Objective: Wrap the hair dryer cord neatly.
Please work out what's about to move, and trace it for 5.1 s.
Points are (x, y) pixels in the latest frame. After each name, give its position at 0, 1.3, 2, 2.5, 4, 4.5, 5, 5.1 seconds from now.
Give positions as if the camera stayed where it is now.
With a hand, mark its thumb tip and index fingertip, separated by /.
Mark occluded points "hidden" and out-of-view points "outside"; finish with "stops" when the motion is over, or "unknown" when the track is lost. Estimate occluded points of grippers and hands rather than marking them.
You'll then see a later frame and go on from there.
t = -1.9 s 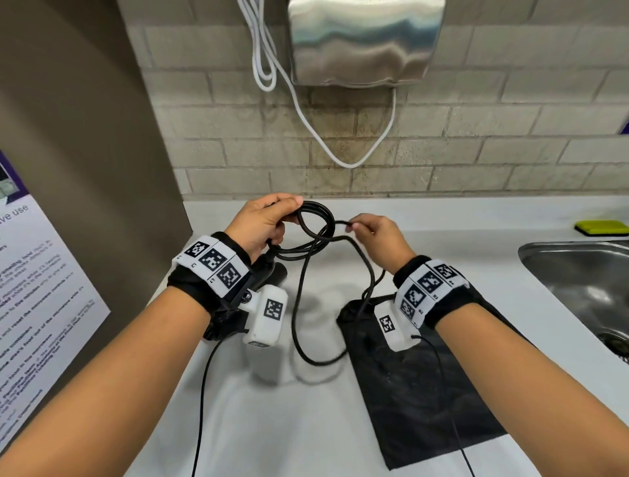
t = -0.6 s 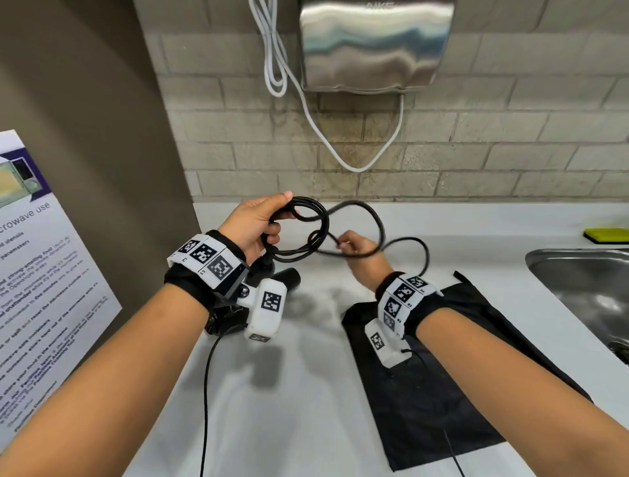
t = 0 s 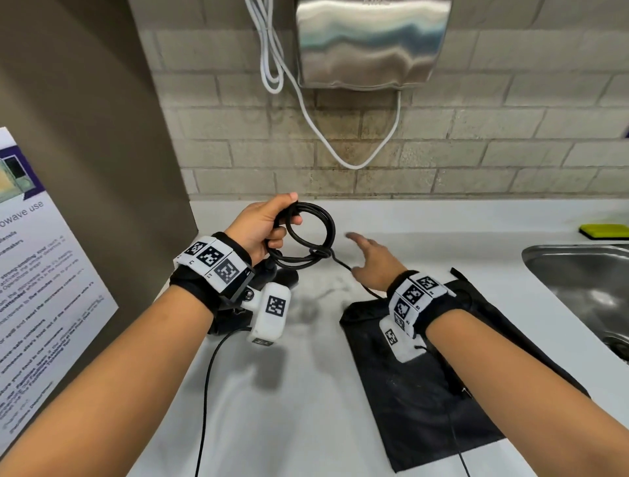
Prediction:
black hair dryer with cord: (263, 276) (270, 278) (256, 274) (259, 280) (265, 278) (283, 285) (286, 290) (286, 290)
left hand: (292, 194)/(293, 207) (309, 209)/(317, 209) (293, 195)/(297, 196) (313, 207)/(315, 216) (304, 188)/(306, 190) (324, 200)/(328, 202) (335, 205)/(339, 209) (337, 206)/(340, 212)
right hand: (355, 269)/(342, 235) (308, 226)/(322, 219) (337, 209)/(328, 241) (332, 174)/(334, 187) (325, 225)/(315, 212) (428, 331)/(439, 320) (446, 362)/(452, 357) (437, 346)/(442, 342)

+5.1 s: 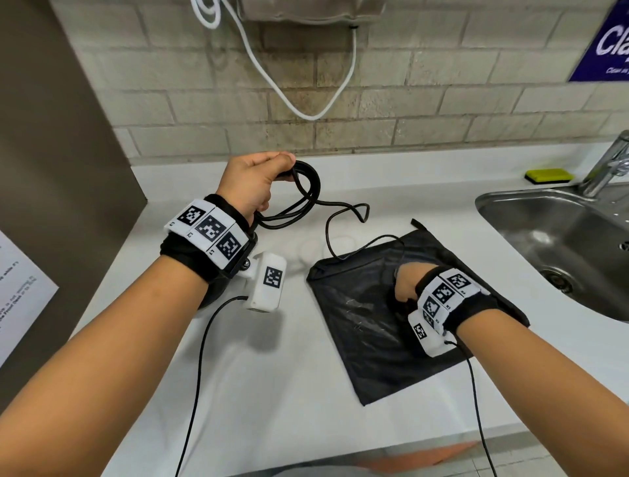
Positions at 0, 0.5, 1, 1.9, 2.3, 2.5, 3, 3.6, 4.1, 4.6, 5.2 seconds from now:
black hair dryer with cord: (247, 251) (247, 246) (246, 244) (241, 238) (225, 230) (226, 227) (232, 236) (230, 237) (233, 236) stops
left hand: (291, 156)/(295, 162) (273, 146)/(275, 160) (275, 143)/(276, 156) (264, 127)/(263, 140) (226, 119)/(229, 127) (226, 108)/(226, 127) (251, 125)/(251, 136) (239, 125)/(239, 137) (262, 134)/(262, 148) (263, 136)/(262, 148) (274, 144)/(279, 151)
right hand: (399, 291)/(404, 288) (337, 204)/(336, 199) (290, 183)/(295, 177) (288, 171)/(289, 162) (350, 240)/(347, 241) (372, 244)/(371, 247) (290, 189)/(274, 162) (370, 234)/(371, 232) (271, 216)/(251, 197) (367, 219)/(362, 224) (294, 210)/(281, 207)

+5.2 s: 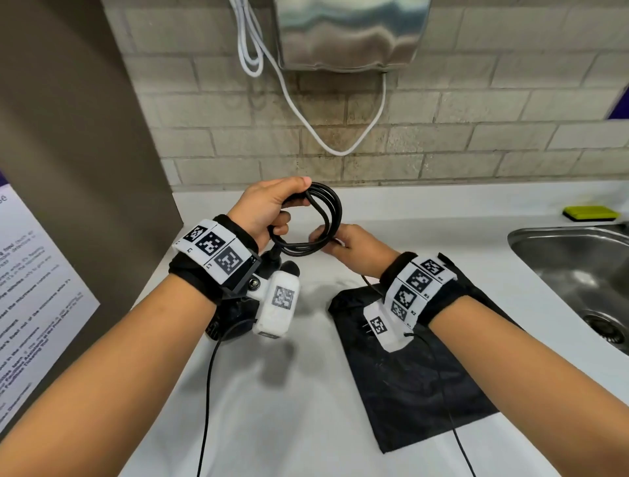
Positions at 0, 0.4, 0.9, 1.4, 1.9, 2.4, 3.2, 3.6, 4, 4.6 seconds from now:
left hand: (305, 181)/(310, 189) (309, 192)/(315, 192) (321, 199)/(315, 206) (307, 184)/(316, 177) (302, 172)/(307, 166) (320, 183)/(326, 173) (317, 183)/(322, 174) (313, 177)/(320, 172) (288, 159)/(295, 157) (303, 168)/(315, 163)
right hand: (321, 242)/(307, 239) (338, 223)/(320, 221) (333, 177)/(330, 183) (335, 164)/(327, 176) (367, 221)/(372, 212) (358, 320)/(374, 320) (329, 220)/(333, 211) (324, 206)/(335, 181) (378, 256)/(380, 261) (316, 242)/(298, 212)

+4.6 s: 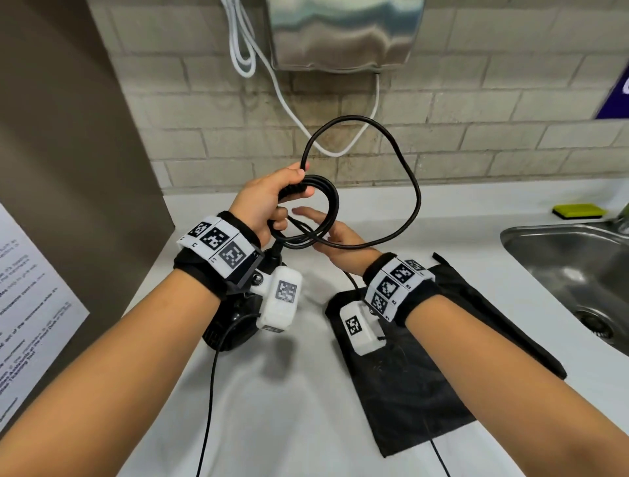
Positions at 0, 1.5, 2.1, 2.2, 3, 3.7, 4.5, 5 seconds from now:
left hand: (299, 171)/(311, 166) (306, 173)/(313, 166) (299, 175)/(312, 175) (297, 175)/(309, 176) (293, 176)/(307, 180) (304, 172)/(314, 182) (299, 187)/(308, 188) (303, 185)/(309, 193)
right hand: (312, 245)/(294, 215) (363, 149)/(347, 152) (306, 273)/(299, 213) (312, 280)/(289, 230) (359, 246)/(352, 246) (312, 211)/(326, 208) (332, 196)/(316, 229) (327, 196)/(316, 191)

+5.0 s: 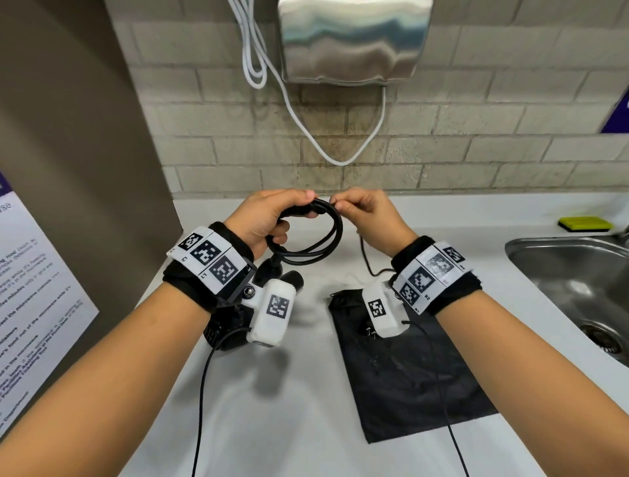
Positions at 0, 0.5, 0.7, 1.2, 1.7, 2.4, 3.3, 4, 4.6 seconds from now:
black hair dryer with cord: (267, 273) (270, 276) (272, 274) (271, 273) (277, 282) (280, 270) (291, 274) (282, 268) (269, 266)
left hand: (310, 193)/(316, 200) (331, 210)/(339, 212) (330, 205)/(335, 207) (331, 198)/(332, 197) (331, 203)/(335, 205) (304, 166)/(309, 170) (327, 182)/(339, 188) (318, 178)/(319, 187) (327, 206)/(329, 190)
right hand: (333, 203)/(322, 199) (336, 181)/(327, 183) (339, 182)/(329, 182) (346, 263)/(332, 241) (390, 327)/(371, 316) (369, 203)/(360, 204) (345, 192)/(352, 170) (336, 194)/(331, 166) (326, 167)/(314, 153)

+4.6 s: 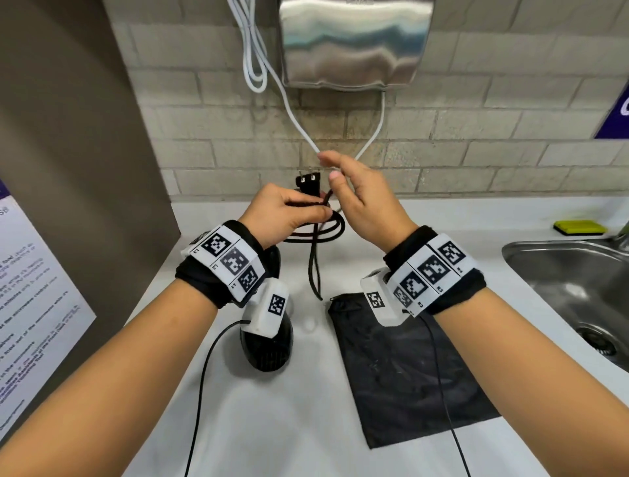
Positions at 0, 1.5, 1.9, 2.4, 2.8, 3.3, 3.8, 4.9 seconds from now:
black hair dryer with cord: (270, 271) (280, 259) (294, 263) (276, 259) (283, 259) (286, 260) (292, 264) (291, 265)
left hand: (329, 211)/(331, 194) (319, 187)/(328, 189) (327, 180)/(340, 193) (286, 167)/(291, 175) (308, 177)/(322, 190) (309, 174)/(325, 174) (308, 173)/(325, 176) (324, 176)/(338, 179)
right hand: (329, 172)/(316, 158) (337, 242)/(321, 216) (326, 238)/(322, 228) (406, 249)/(395, 250) (390, 186)/(370, 180) (329, 182)/(332, 185) (330, 206)/(303, 203) (387, 161)/(361, 166)

